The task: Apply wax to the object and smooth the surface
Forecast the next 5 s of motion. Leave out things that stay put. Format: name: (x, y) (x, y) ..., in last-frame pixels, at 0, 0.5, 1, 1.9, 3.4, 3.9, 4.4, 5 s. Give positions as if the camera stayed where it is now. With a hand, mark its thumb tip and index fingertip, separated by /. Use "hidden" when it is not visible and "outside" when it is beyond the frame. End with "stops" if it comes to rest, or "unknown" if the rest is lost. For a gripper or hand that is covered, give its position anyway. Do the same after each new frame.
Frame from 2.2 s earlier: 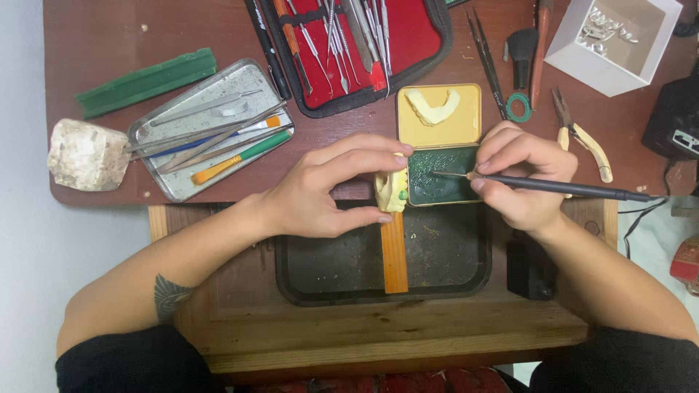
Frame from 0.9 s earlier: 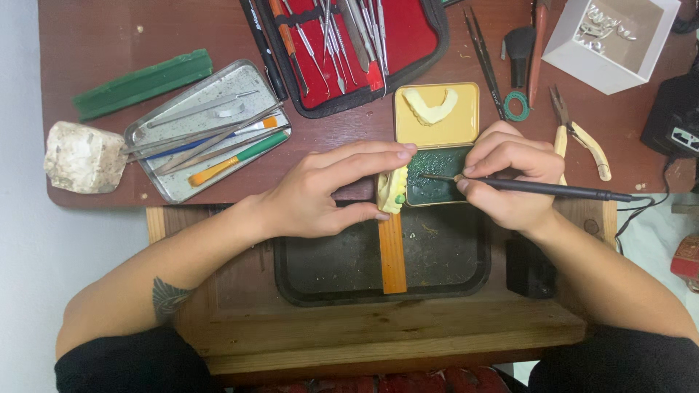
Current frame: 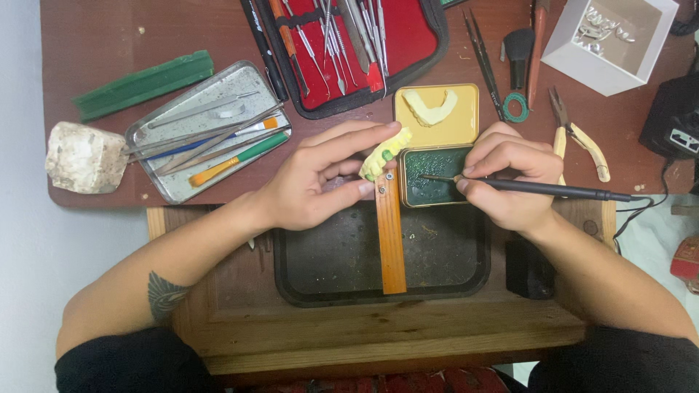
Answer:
yellow dental model with green wax: (383, 154) (362, 159) (357, 176) (358, 177) (395, 196) stops
left hand: (365, 186)/(393, 128) (342, 180)/(374, 136) (371, 210)/(356, 156) (372, 211)/(359, 154) (383, 236)/(399, 165) stops

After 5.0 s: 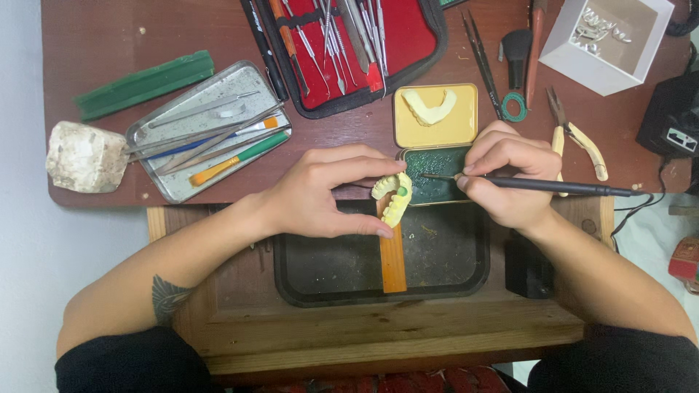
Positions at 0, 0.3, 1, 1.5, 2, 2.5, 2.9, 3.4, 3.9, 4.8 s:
black electric wax pen: (530, 184) (528, 185) (528, 194) (515, 200) stops
right hand: (463, 175)/(475, 175) (462, 175)/(474, 176) (483, 201)/(498, 183) (463, 208)/(477, 195) stops

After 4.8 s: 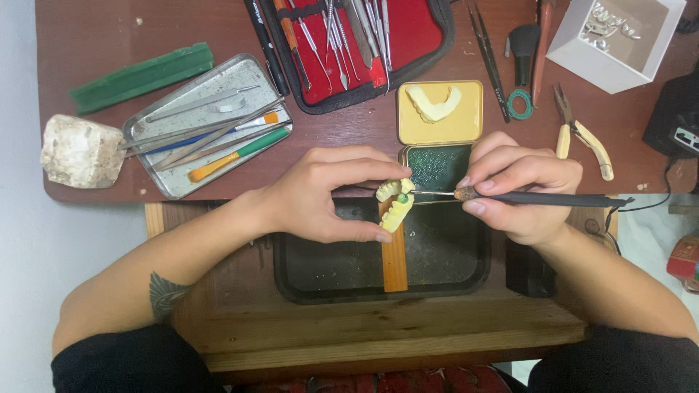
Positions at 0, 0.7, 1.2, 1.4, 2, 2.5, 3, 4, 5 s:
black electric wax pen: (521, 198) (520, 196) (520, 197) (521, 197) (560, 175) (551, 183) stops
left hand: (383, 239)/(406, 175) (383, 240)/(406, 174) (384, 240)/(407, 174) (384, 241)/(407, 175) (382, 237)/(408, 180) (385, 238)/(409, 174) (386, 235)/(412, 172) (388, 240)/(414, 174) (381, 203)/(398, 184)
right hand: (468, 205)/(483, 191) (468, 205)/(482, 190) (468, 204)/(483, 190) (468, 204)/(483, 190) (509, 178)/(527, 165) (482, 172)/(492, 170) (480, 172)/(493, 173) stops

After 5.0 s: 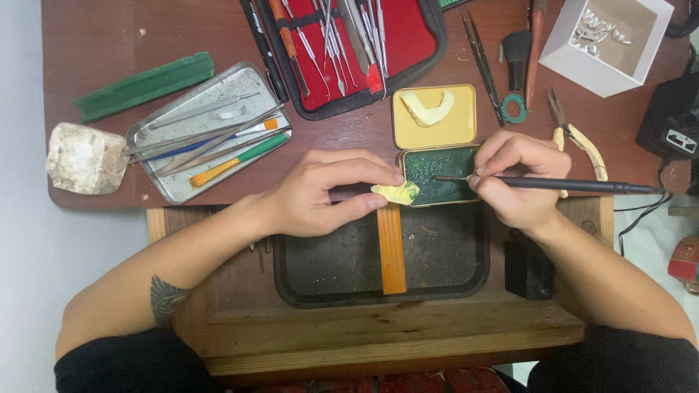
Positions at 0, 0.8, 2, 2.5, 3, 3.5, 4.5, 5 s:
left hand: (378, 201)/(395, 182) (385, 211)/(401, 187) (388, 208)/(405, 191) (384, 204)/(397, 185) (384, 204)/(395, 185) (383, 206)/(393, 191) (376, 207)/(386, 194) (375, 207)/(385, 194)

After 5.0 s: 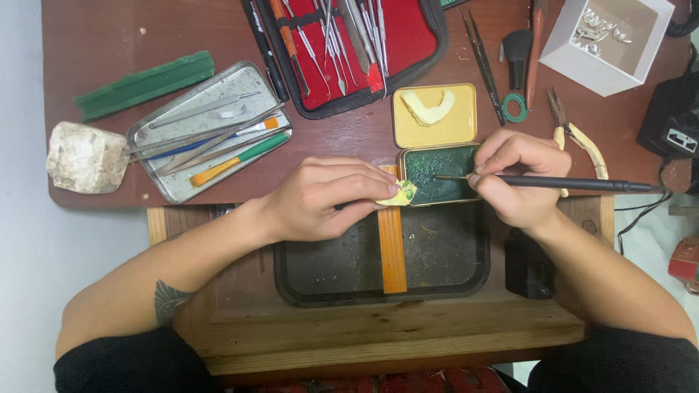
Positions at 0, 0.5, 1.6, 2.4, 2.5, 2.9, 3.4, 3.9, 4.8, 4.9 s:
black electric wax pen: (546, 182) (540, 184) (521, 191) (521, 188) stops
left hand: (375, 206)/(385, 194) (375, 204)/(386, 191) (381, 205)/(396, 188) stops
right hand: (476, 171)/(487, 174) (489, 189)/(503, 174) (469, 200)/(483, 187) (470, 198)/(485, 186) (469, 197)/(484, 185) (470, 198)/(485, 187) (471, 197)/(486, 183) (470, 199)/(485, 186) (468, 194)/(485, 181) (470, 194)/(486, 181)

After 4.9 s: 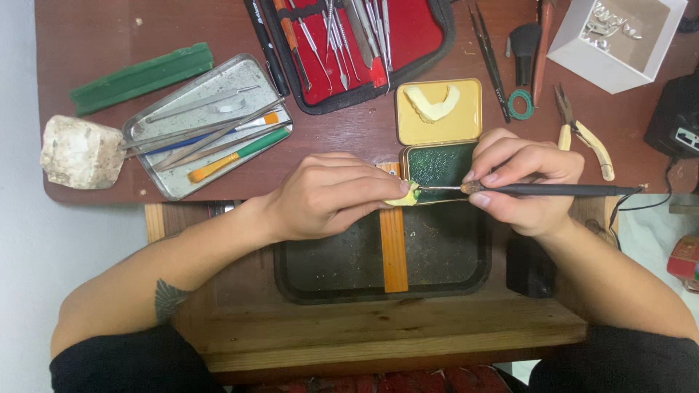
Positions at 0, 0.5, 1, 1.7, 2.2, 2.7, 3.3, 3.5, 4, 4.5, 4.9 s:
black electric wax pen: (528, 189) (528, 190) (528, 191) (528, 192) (528, 193) (528, 193) (559, 183) (555, 180) (548, 180) stops
right hand: (474, 196)/(490, 183) (473, 198)/(489, 185) (473, 198)/(489, 186) (474, 199)/(489, 187) (473, 200)/(489, 189) (475, 200)/(491, 189) (490, 176)/(510, 171) (487, 170)/(505, 170) (478, 174)/(496, 174) stops

